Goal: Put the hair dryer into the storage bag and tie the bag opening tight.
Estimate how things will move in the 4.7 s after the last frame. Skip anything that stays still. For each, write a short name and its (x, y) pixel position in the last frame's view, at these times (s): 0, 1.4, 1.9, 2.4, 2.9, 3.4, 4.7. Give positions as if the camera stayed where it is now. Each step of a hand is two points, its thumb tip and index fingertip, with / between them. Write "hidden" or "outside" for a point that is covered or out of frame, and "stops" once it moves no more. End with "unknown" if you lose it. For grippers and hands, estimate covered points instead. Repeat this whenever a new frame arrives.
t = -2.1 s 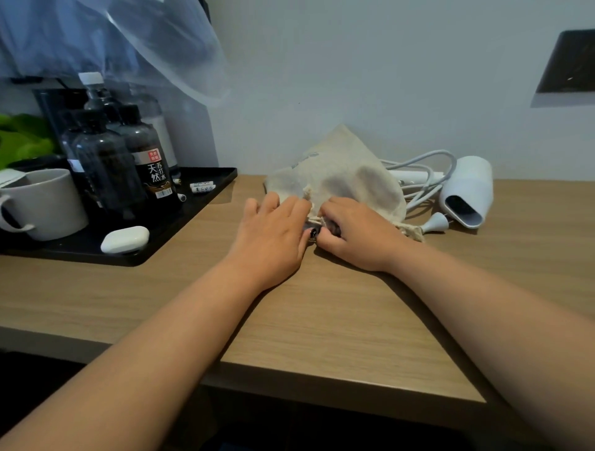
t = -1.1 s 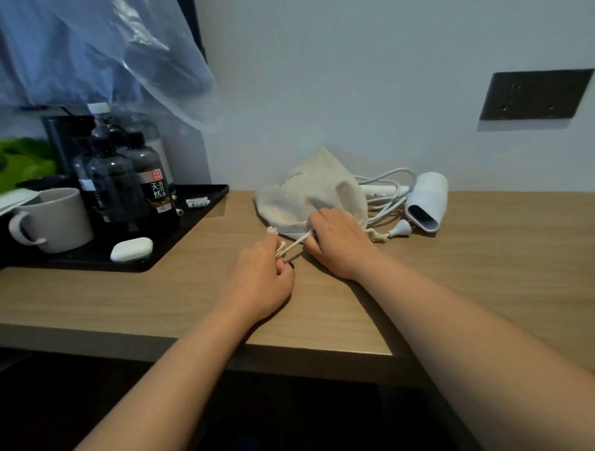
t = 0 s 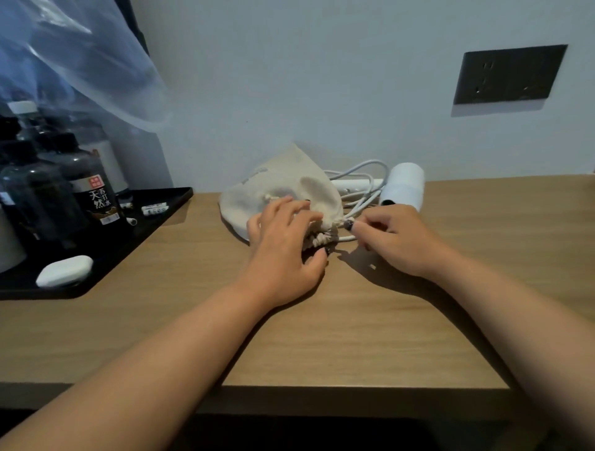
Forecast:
filled beige drawstring bag: (282, 195) (269, 194) (272, 193) (277, 193) (276, 194) stops
left hand: (323, 251)/(320, 221) (317, 227)/(324, 223) (326, 226)/(333, 222) (332, 233)/(331, 223) (315, 230)/(317, 227) (330, 238)/(341, 229) (319, 251)/(319, 215)
right hand: (351, 224)/(360, 245) (344, 218)/(362, 237) (357, 195)/(362, 211) (346, 227)/(338, 226) (384, 224)/(377, 227) (343, 217)/(365, 238) (334, 251)/(324, 230)

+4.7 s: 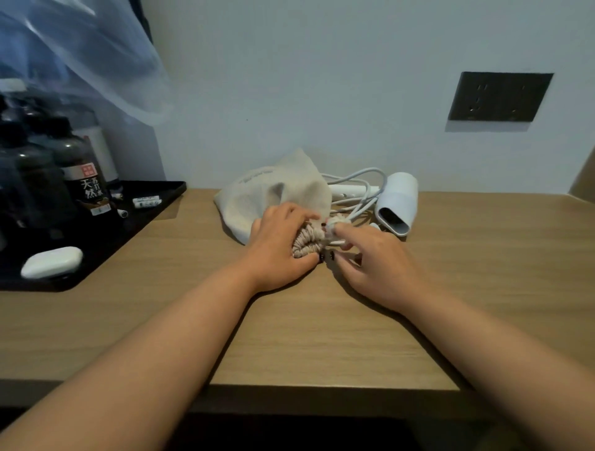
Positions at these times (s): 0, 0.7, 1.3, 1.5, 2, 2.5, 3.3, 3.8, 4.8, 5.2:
filled beige drawstring bag: (275, 196) (278, 221) outside outside outside (313, 416) (285, 375) (294, 372) (297, 337) (298, 362)
left hand: (318, 254)/(319, 218) (261, 265)/(264, 264) unknown
right hand: (334, 254)/(324, 234) (368, 285)/(361, 302) outside outside unknown

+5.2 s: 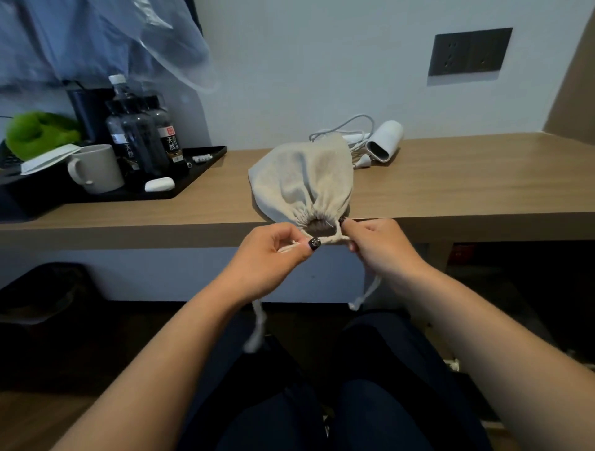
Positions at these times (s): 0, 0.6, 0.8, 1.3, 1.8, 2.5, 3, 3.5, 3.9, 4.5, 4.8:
left hand: (309, 245)/(306, 254) (308, 218)/(312, 236) (288, 213)/(292, 232) (281, 224)/(287, 243) (278, 195)/(296, 210) (333, 204)/(357, 207) (314, 212)/(337, 219) (293, 212)/(307, 210) (306, 203)/(320, 204) (305, 214)/(319, 208) (306, 213)/(310, 205)
right hand: (342, 220)/(351, 250) (337, 212)/(326, 237) (339, 221)/(333, 233) (354, 222)/(350, 239) (375, 197)/(375, 215) (336, 160)/(336, 181) (322, 154)/(309, 142) (332, 199)/(316, 194) (331, 226)/(318, 208) (341, 208)/(329, 202) (345, 210)/(333, 209)

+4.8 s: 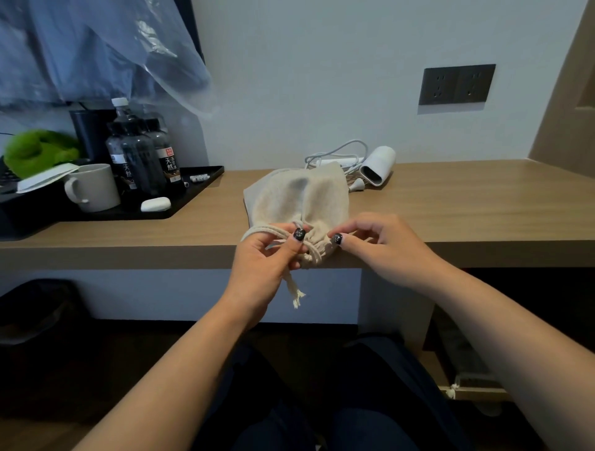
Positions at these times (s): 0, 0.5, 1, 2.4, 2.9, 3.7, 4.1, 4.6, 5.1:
left hand: (299, 238)/(304, 231) (309, 231)/(313, 236) (311, 238)/(309, 234) (313, 237)/(306, 229) (311, 243)/(307, 234) (273, 260)/(288, 258) (270, 265)/(291, 270) (291, 261)/(301, 296) (311, 278)/(313, 307)
right hand: (338, 235)/(326, 235) (339, 235)/(330, 236) (331, 238)/(320, 240) (313, 259)/(300, 252) (316, 245)/(313, 251) (301, 252)/(297, 258) (323, 224)/(319, 232) (330, 196)/(335, 213) (337, 213)/(344, 223)

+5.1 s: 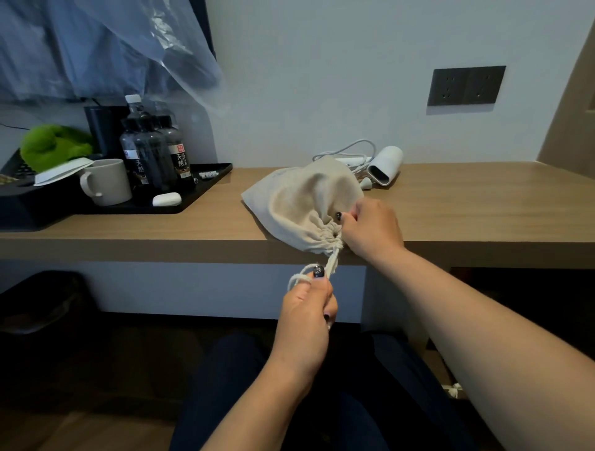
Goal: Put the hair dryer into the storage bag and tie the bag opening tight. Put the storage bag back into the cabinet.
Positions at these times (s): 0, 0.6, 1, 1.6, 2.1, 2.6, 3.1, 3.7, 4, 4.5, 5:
filled beige drawstring bag: (303, 203) (313, 201) (317, 204) (313, 203) (391, 204) (576, 254) outside (556, 397) (500, 370) (481, 342) (468, 327)
left hand: (320, 273)/(322, 301) (283, 205)/(270, 198) (307, 176)/(278, 191) (304, 192)/(280, 171) (376, 197)/(380, 202) (568, 245)/(545, 233) outside (564, 425)/(539, 388) (528, 398)/(459, 356) (489, 346)/(490, 356) (470, 335)/(481, 342)
right hand: (345, 211)/(352, 221) (361, 186)/(365, 189) (330, 169)/(317, 180) (321, 194)/(314, 184) (417, 193)/(414, 193) (587, 236)/outside outside (562, 391)/(569, 383) (516, 380)/(510, 362) (505, 333)/(494, 340) (511, 385)/(512, 384)

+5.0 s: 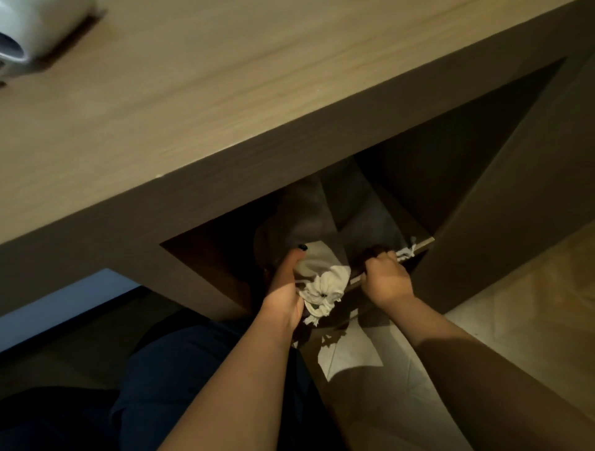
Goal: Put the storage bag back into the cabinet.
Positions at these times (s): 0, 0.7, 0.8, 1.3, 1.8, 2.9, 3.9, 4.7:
filled beige drawstring bag: (302, 242) (296, 235) (295, 233) (287, 230) hidden hidden hidden hidden
empty beige drawstring bag: (363, 216) (413, 237) (416, 237) hidden hidden hidden outside outside
left hand: (307, 251)/(319, 253) (307, 237)/(299, 255) (309, 240)/(293, 256) (306, 267)/(294, 266) (294, 284)/(278, 250) unknown
right hand: (363, 271)/(365, 265) (393, 239)/(389, 235) (398, 233)/(394, 230) (399, 212)/(393, 209) (359, 202)/(356, 205) outside outside outside

